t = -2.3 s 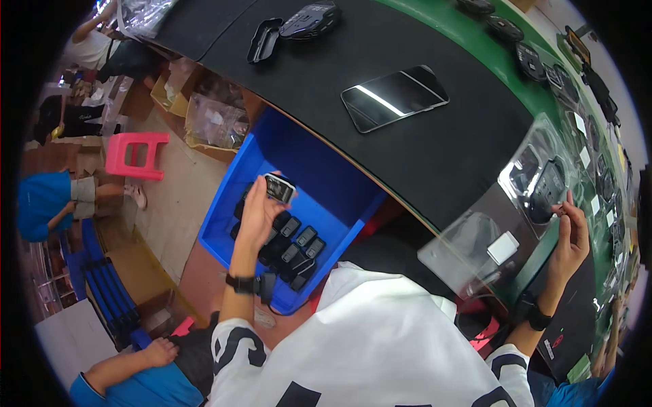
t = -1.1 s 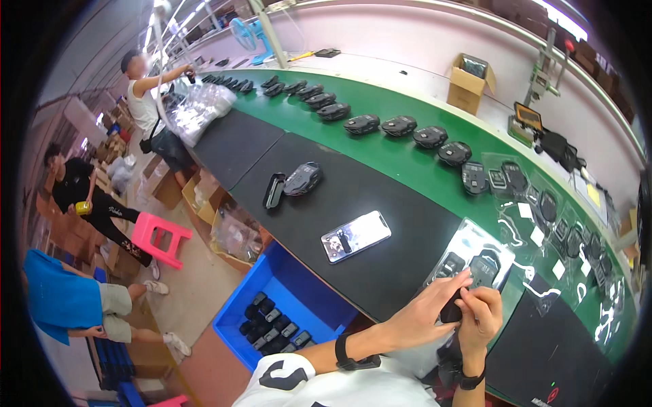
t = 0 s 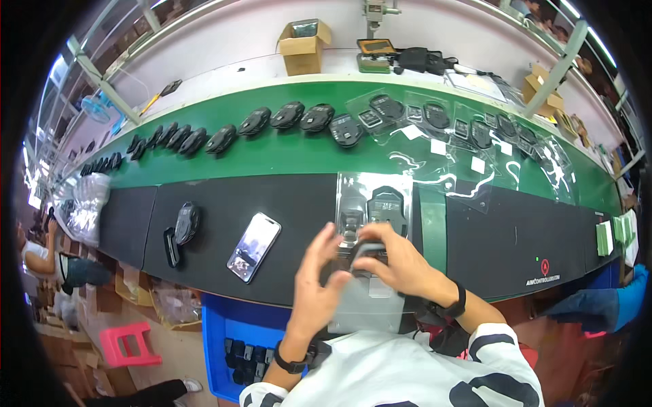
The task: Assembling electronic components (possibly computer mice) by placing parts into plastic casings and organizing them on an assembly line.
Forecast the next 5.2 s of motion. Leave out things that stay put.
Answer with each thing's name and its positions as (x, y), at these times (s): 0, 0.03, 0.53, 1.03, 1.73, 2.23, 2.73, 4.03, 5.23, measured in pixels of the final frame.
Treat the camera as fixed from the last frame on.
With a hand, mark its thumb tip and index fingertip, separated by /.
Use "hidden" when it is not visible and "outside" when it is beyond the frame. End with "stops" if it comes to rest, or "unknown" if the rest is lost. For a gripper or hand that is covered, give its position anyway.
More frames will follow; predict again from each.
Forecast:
small black receiver dock: (369, 254) (370, 251) (349, 238) (349, 238) (340, 248) (353, 141) (366, 112) stops
clear plastic blister pack: (372, 239) (372, 239) (372, 239) (369, 254) (364, 258) (371, 152) (383, 134) stops
black computer mouse: (386, 209) (386, 209) (386, 209) (380, 229) (384, 245) (382, 136) (397, 111) stops
black computer mouse: (346, 130) (346, 130) (346, 130) (344, 132) (346, 119) (393, 260) (385, 200) (386, 228) (386, 228)
tiny USB receiver: hidden hidden hidden hidden hidden hidden hidden (405, 253) (364, 307)
left hand: (360, 275)/(336, 232) (347, 263)/(329, 227) (353, 160)/(349, 112) (352, 161)/(343, 110) (339, 138)/(338, 102) (403, 268)/(385, 224) (404, 221)/(369, 178) (287, 363)/(278, 355) (371, 323)/(372, 303)
right hand: (357, 274)/(359, 243) (355, 266)/(358, 236) (365, 209)/(376, 176) (365, 213)/(378, 186) (358, 201)/(371, 193) (366, 99)/(372, 96) (397, 203)/(389, 175) (409, 258)/(400, 244) (385, 340)/(372, 308)

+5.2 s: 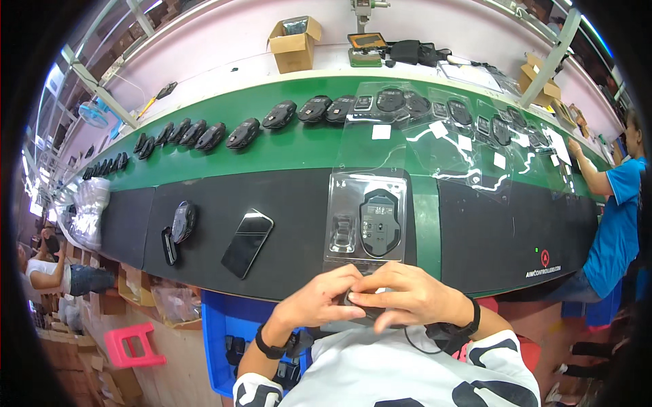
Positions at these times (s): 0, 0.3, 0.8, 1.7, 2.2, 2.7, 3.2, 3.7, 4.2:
black computer mouse: (380, 222) (380, 222) (380, 222) (380, 222) (380, 222) (382, 211) (383, 201) (391, 213) (394, 108)
clear plastic blister pack: (367, 244) (367, 244) (367, 244) (367, 244) (367, 244) (367, 244) (376, 237) (372, 253) (384, 132)
small black receiver dock: (357, 303) (365, 314) (348, 285) (328, 234) (334, 220) (343, 223) (351, 226) (358, 229) (365, 114)
black computer mouse: (341, 109) (341, 109) (341, 109) (350, 113) (316, 114) (286, 239) (319, 257) (259, 248) (376, 224)
left hand: (361, 314)/(362, 293) (361, 317)/(362, 300) (339, 273)/(351, 264) (349, 136)/(359, 98) (318, 143)/(318, 93) (322, 257)/(274, 208) (356, 264)/(304, 222) (301, 260)/(249, 226) (398, 282)/(408, 230)
right hand: (374, 331)/(359, 298) (374, 346)/(358, 300) (347, 302)/(340, 262) (322, 268)/(311, 225) (333, 260)/(300, 236) (337, 241)/(324, 204) (369, 178)/(369, 151) (371, 180)/(378, 179) (375, 72)/(384, 77)

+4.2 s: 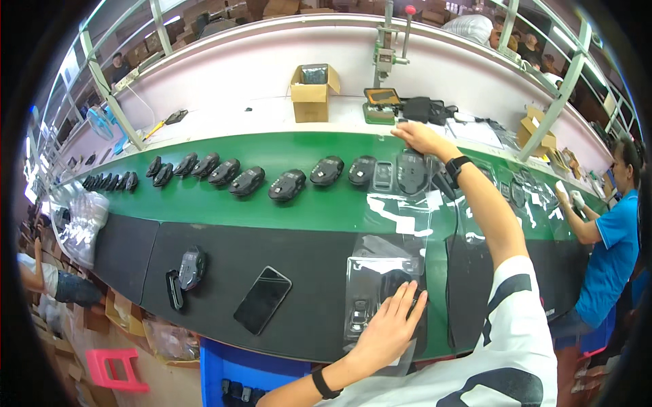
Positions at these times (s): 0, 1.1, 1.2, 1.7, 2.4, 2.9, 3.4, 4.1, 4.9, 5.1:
black computer mouse: (412, 171) (427, 163) (429, 162) (429, 162) (429, 162) (429, 162) (429, 162) (429, 162) hidden hidden
clear plastic blister pack: (399, 193) (418, 192) (420, 191) (420, 191) (420, 191) (420, 191) (420, 191) (420, 191) hidden hidden
small black receiver dock: (383, 175) (401, 168) (403, 167) (403, 167) (403, 167) (403, 167) (403, 167) hidden hidden hidden
black computer mouse: (397, 288) (392, 282) (392, 282) (392, 282) (392, 282) (392, 282) (392, 282) (395, 291) (413, 171) (405, 170)
clear plastic blister pack: (379, 310) (379, 310) (379, 310) (379, 310) (379, 310) (379, 310) (379, 310) (375, 315) (402, 196) (396, 191)
small black receiver dock: hidden hidden (297, 401) (295, 400) (355, 360) (373, 353) (345, 286) (365, 293) (387, 177) (381, 174)
tiny USB receiver: hidden hidden hidden (412, 278) (356, 356) (367, 341) hidden hidden hidden hidden
black computer mouse: (363, 171) (363, 171) (363, 171) (363, 171) (363, 171) (363, 171) (363, 171) (396, 168) (411, 282) (412, 258)
left hand: (412, 338)/(426, 293) (245, 380)/(242, 376) (273, 397)/(266, 392) (305, 403)/(291, 394) (350, 375)/(357, 337) (362, 360)/(371, 327) (369, 203)/(374, 157) (402, 193)/(399, 145) (413, 309)/(426, 265) (412, 299)/(433, 254)
right hand: (397, 134)/(403, 138) (408, 308)/(403, 296) (410, 301)/(409, 292) (412, 280)/(418, 274) (363, 363)/(357, 359) (380, 379)/(371, 345) (340, 301)/(342, 260) (382, 259)/(401, 249) (389, 145)/(400, 140) (382, 141)/(391, 136)

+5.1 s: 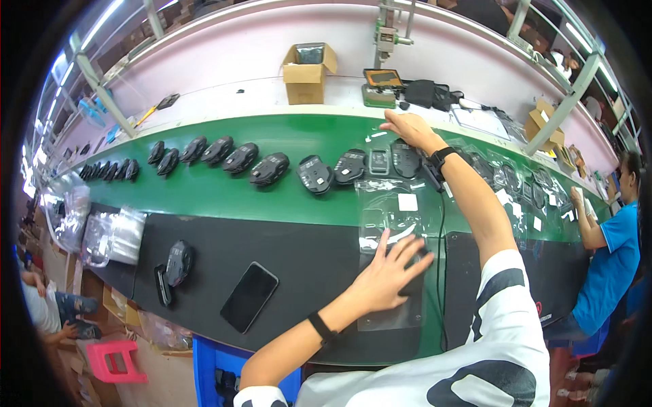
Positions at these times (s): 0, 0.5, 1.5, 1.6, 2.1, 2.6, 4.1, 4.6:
clear plastic blister pack: (393, 183) (408, 185) (408, 185) hidden hidden hidden hidden hidden
black computer mouse: (407, 259) (378, 360) (405, 279) (395, 273) (403, 278) hidden hidden hidden
clear plastic blister pack: (389, 280) (389, 280) (384, 303) (382, 305) (383, 304) (406, 287) hidden hidden
black computer mouse: (349, 166) (349, 166) (356, 160) (360, 159) (379, 151) stops
left hand: (406, 297)/(431, 254) (374, 383)/(400, 345) (423, 314)/(421, 264) (416, 307)/(406, 260) (402, 336)/(382, 300) (274, 384)/(260, 383) (358, 297)/(379, 280) (453, 303)/(461, 289)
right hand: (381, 126)/(392, 120) (400, 114)/(408, 111) (369, 171)/(353, 152) (376, 174)/(360, 153) (418, 281)/(407, 253) (412, 273)/(402, 245) (443, 303)/(441, 287) (434, 318)/(440, 311)

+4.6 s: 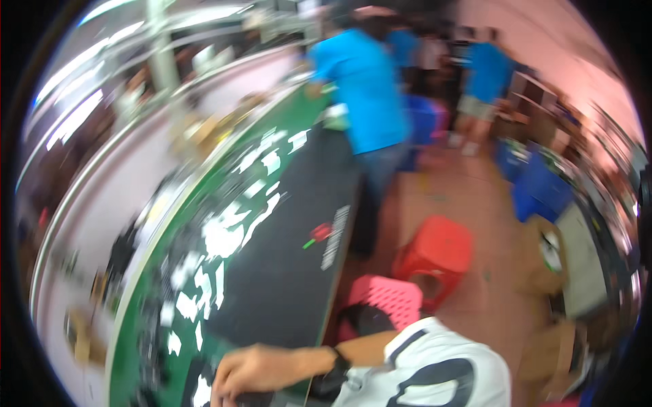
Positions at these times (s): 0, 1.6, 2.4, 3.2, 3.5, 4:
black computer mouse: hidden (253, 378) hidden hidden (166, 314) (159, 308)
clear plastic blister pack: hidden (271, 394) (238, 365) (225, 335) (187, 341) (175, 331)
small black receiver dock: hidden (248, 403) hidden hidden (165, 334) (155, 327)
black computer mouse: (155, 316) (155, 316) (159, 322) (201, 379) outside outside
black computer mouse: (150, 378) (150, 378) (150, 378) (150, 378) (150, 378) (135, 378)
left hand: (245, 364)/(246, 343) (215, 395)/(204, 386) (169, 328)/(141, 316) (213, 388)/(174, 365) outside outside
right hand: (241, 393)/(233, 389) (231, 378)/(209, 364) (214, 361)/(217, 355) (180, 303)/(173, 302) (143, 299)/(145, 295) (150, 389)/(128, 353)

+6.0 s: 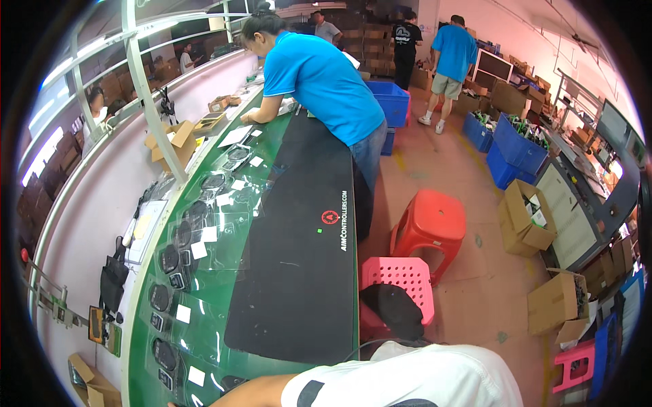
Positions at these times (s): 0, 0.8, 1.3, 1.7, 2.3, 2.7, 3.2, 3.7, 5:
left hand: outside outside (188, 375)/(180, 370) unknown
right hand: outside outside outside outside outside (269, 392)/(230, 376) (284, 336)/(257, 325) (293, 323)/(275, 313) (280, 349)/(268, 334)

